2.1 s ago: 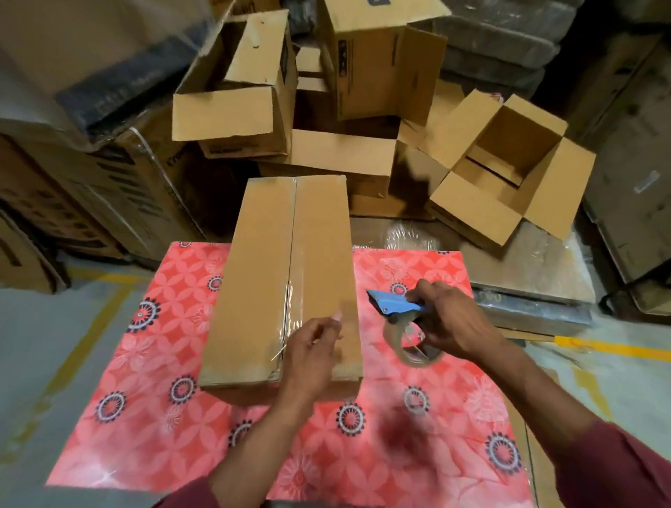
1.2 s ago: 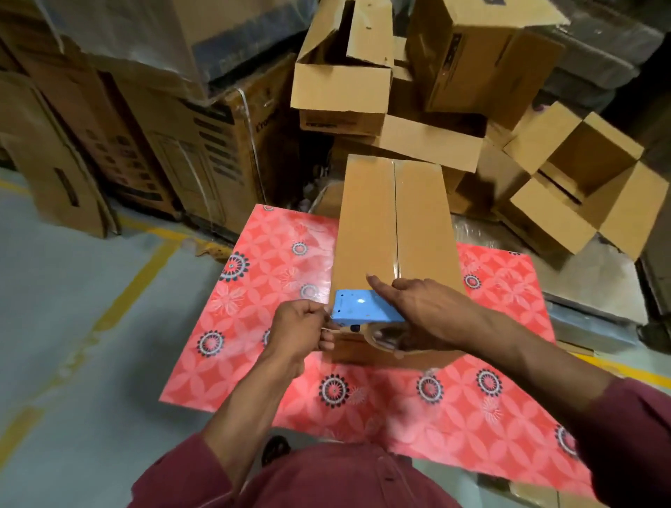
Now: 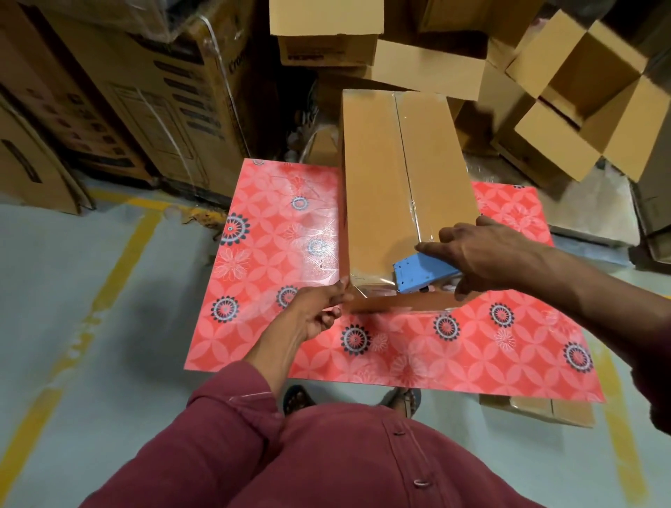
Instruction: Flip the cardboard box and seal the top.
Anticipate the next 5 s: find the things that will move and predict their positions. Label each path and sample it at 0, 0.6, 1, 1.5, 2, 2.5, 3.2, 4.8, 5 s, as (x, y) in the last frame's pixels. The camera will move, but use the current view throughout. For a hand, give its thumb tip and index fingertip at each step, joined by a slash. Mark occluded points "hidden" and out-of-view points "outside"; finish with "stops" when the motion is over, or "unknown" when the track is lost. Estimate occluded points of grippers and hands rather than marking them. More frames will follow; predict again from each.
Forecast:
closed brown cardboard box: (407, 199) (408, 198) (407, 198) (408, 198) (408, 196) (411, 193) (418, 194) hidden (431, 202)
blue tape dispenser with tape roll: (428, 272) (423, 275) (441, 274) (502, 276) (508, 277) (517, 273) (565, 280) hidden (530, 300)
left hand: (348, 280)/(349, 293) (397, 320)/(382, 263) (391, 324)/(378, 268) (400, 325)/(380, 268) (475, 324)/(438, 266) (506, 323)/(466, 263) (504, 321)/(464, 268) unknown
right hand: (452, 294)/(415, 237) (422, 283)/(396, 256) (451, 282)/(410, 259) (531, 279)/(477, 260) (521, 282)/(479, 260) (519, 281)/(481, 258) (585, 283)/(537, 260) unknown

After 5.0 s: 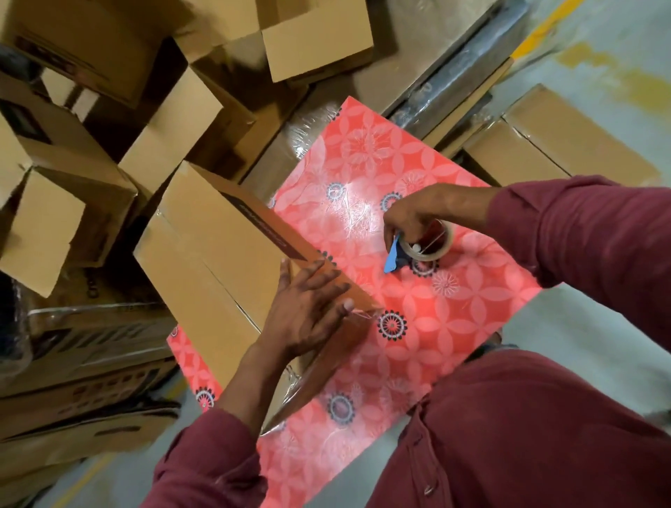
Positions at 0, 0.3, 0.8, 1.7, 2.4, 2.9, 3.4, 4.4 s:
closed brown cardboard box: (250, 288) (244, 302) (239, 316) (238, 316) (242, 316) (239, 323) (230, 345) (231, 337)
blue tape dispenser with tape roll: (419, 243) (404, 253) (420, 238) stops
left hand: (350, 298)/(346, 286) (343, 288)/(349, 288) (336, 292)/(343, 282) (337, 286)/(339, 287) (333, 283)/(345, 278) (323, 283)/(336, 279) (241, 365)/(254, 350) (272, 426)/(253, 388)
right hand: (417, 246)/(401, 253) (406, 270)/(378, 246) (347, 364)/(356, 301) (359, 352)/(362, 314) (351, 323)/(351, 296) (317, 362)/(348, 281) (291, 389)/(344, 306) (304, 420)/(319, 372)

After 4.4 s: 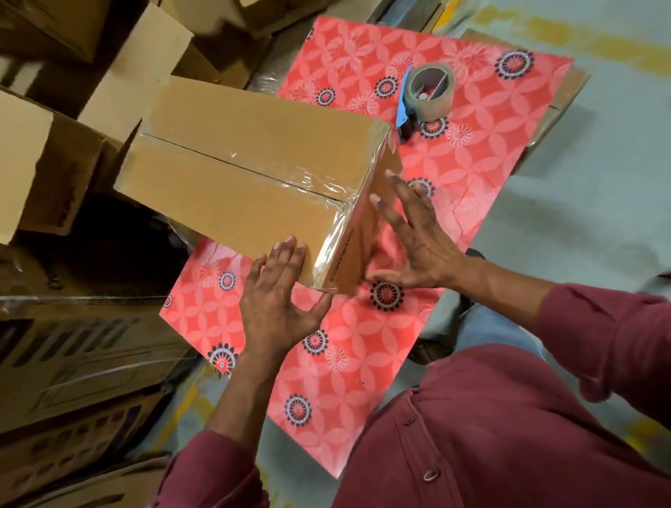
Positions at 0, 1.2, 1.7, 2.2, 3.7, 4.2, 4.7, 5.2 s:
closed brown cardboard box: (267, 180) (268, 181) (268, 183) (267, 182) (266, 206) (241, 285) (239, 287) (214, 256)
left hand: (329, 285)/(299, 247) (337, 282)/(300, 250) (329, 281)/(300, 253) (324, 289)/(303, 252) (209, 205)/(206, 232) (273, 211)/(240, 223) (274, 260)/(257, 246) (184, 331)/(189, 316)
right hand: (364, 268)/(375, 189) (365, 296)/(344, 273) (370, 295)/(349, 258) (374, 311)/(330, 282) (303, 167)/(322, 158) (260, 161)/(253, 164) (234, 132)/(251, 124) (306, 298)/(319, 304)

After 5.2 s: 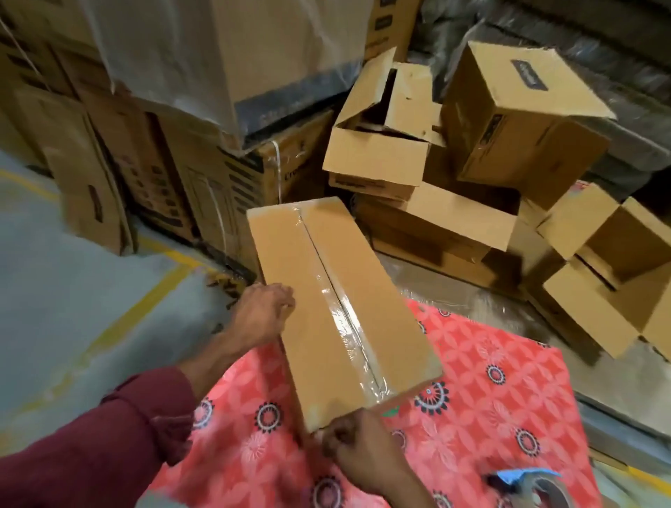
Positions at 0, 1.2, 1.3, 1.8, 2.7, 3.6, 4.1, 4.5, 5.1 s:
closed brown cardboard box: (338, 309) (387, 338) (384, 334) (385, 332) (389, 339) stops
blue tape dispenser with tape roll: (533, 490) (533, 490) (533, 490) (528, 498) (492, 443) (357, 437) (370, 429) (371, 423) (363, 421)
left hand: (279, 312)/(290, 311) (349, 351)/(326, 313) (363, 351)/(343, 315) (512, 414)/(494, 396) (441, 429)/(469, 455) (282, 419)/(284, 426) (275, 396)/(274, 405) (289, 402)/(287, 415) (292, 398)/(289, 410)
right hand: (331, 441)/(326, 453) (456, 433)/(452, 424) (483, 455)/(478, 446) (553, 491)/(525, 464) (523, 487)/(513, 428) (346, 473)/(351, 398) (360, 458)/(362, 394) (363, 448)/(362, 388) (357, 440)/(352, 382)

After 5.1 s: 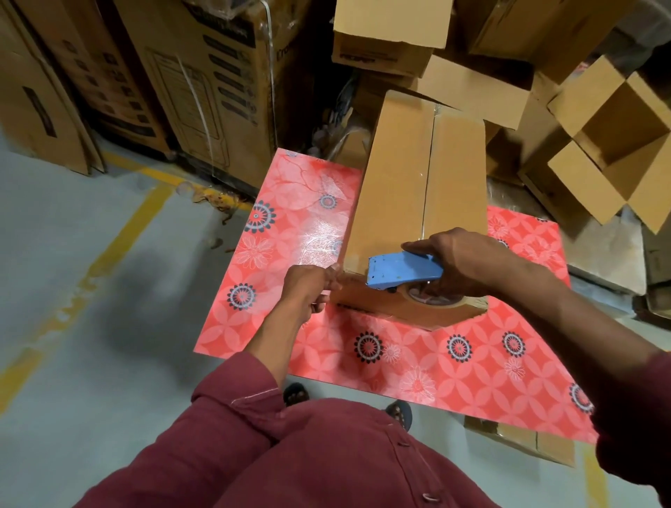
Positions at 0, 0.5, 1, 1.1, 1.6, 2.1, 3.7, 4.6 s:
closed brown cardboard box: (421, 207) (421, 207) (423, 205) (423, 205) (425, 207) (423, 208) (450, 220) (476, 213)
blue tape dispenser with tape roll: (409, 274) (405, 272) (409, 274) (416, 276) (497, 298) (503, 300) (539, 350) (544, 333)
left hand: (339, 266)/(336, 277) (324, 262)/(326, 255) (356, 302)/(360, 264) (357, 302)/(360, 266) (370, 299)/(360, 265) (445, 336)/(441, 287) (507, 362)/(468, 314) (515, 319)/(503, 292)
right hand: (414, 282)/(401, 239) (408, 292)/(407, 255) (412, 288)/(385, 266) (433, 295)/(396, 269) (512, 317)/(469, 286) (500, 312)/(475, 292) (537, 368)/(518, 355) (534, 323)/(508, 316)

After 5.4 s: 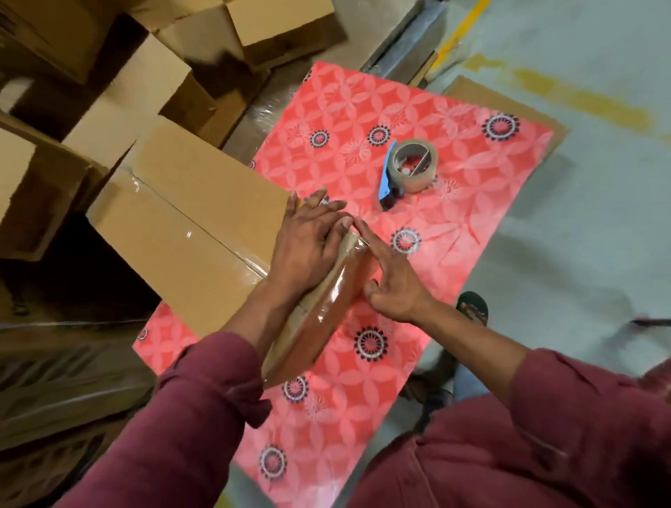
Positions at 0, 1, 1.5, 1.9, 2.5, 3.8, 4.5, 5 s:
closed brown cardboard box: (231, 241) (232, 250) (235, 248) (241, 250) (230, 251) (217, 266) (212, 267) (207, 270)
left hand: (344, 220)/(346, 218) (342, 219)/(344, 219) (343, 217)/(345, 217) (344, 217)/(344, 216) (330, 219)/(330, 211) (246, 399)/(239, 342) (268, 388)/(241, 334) (273, 374)/(238, 329)
right hand: (374, 286)/(360, 223) (350, 233)/(347, 227) (360, 251)/(354, 228) (370, 248)/(368, 249) (350, 249)/(359, 197) (286, 353)/(271, 308) (294, 362)/(265, 311) (279, 372)/(263, 316)

